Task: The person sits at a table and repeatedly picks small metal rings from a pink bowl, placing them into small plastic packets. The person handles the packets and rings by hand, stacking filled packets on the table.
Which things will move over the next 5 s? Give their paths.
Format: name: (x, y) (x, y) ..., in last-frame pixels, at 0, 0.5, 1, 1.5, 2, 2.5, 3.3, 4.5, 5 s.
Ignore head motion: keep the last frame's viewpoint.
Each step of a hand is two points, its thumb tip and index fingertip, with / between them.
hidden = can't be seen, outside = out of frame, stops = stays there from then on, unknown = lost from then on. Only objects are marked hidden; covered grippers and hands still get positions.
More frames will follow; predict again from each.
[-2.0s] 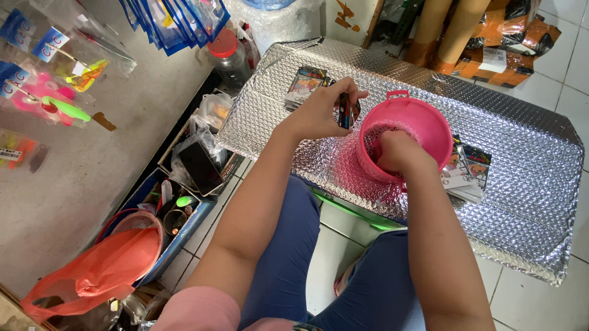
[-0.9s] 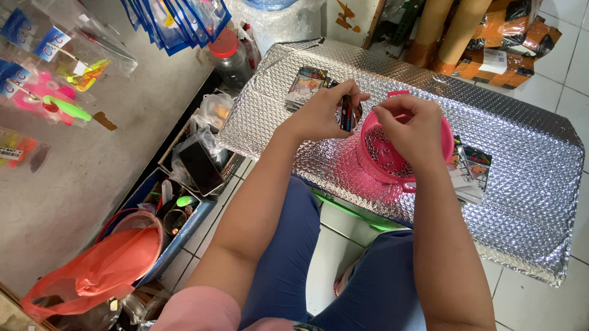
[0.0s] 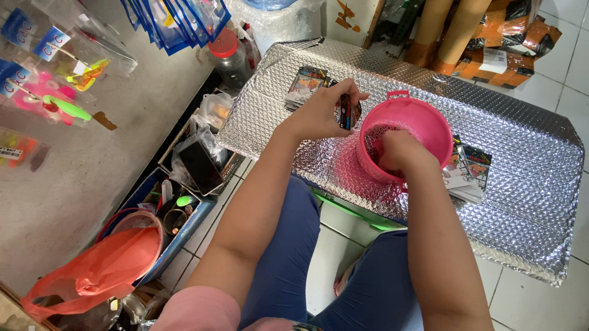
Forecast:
right hand: (383, 169)/(382, 163) (387, 167)/(379, 164) (374, 116)/(377, 109) (361, 107)/(364, 101) (379, 116)/(381, 110) (378, 164)/(376, 163) (365, 113)/(365, 105) (388, 149)/(380, 144) (364, 110)/(366, 104)

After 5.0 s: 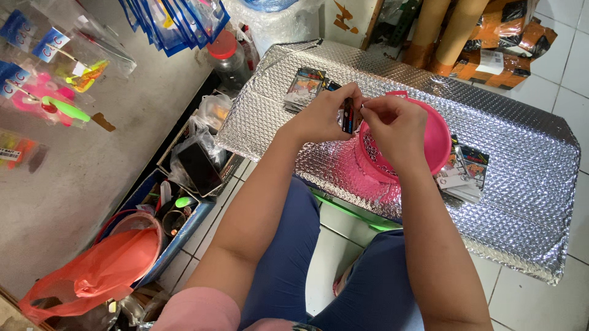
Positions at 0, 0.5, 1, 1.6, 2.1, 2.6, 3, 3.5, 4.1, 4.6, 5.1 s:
small printed plastic packet: (349, 115) (355, 116) (378, 115) (380, 120) (381, 122) (382, 121) (382, 122) (383, 121) (385, 122) (377, 102) (333, 78)
left hand: (354, 138)/(358, 108) (360, 141)/(370, 103) (350, 126)/(373, 91) (351, 131)/(368, 116) (352, 134)/(366, 121) (352, 135)/(367, 121) (353, 135)/(368, 121) (351, 136)/(366, 122) (359, 132)/(371, 121) (362, 119)/(365, 103) (328, 79)/(320, 65)
right hand: (363, 110)/(365, 104) (368, 117)/(369, 113) (400, 101)/(396, 96) (395, 104)/(393, 98) (396, 107)/(393, 102) (397, 106)/(393, 101) (398, 106)/(394, 102) (399, 106)/(394, 103) (392, 111)/(386, 106) (388, 109)/(381, 104) (394, 97)/(394, 97)

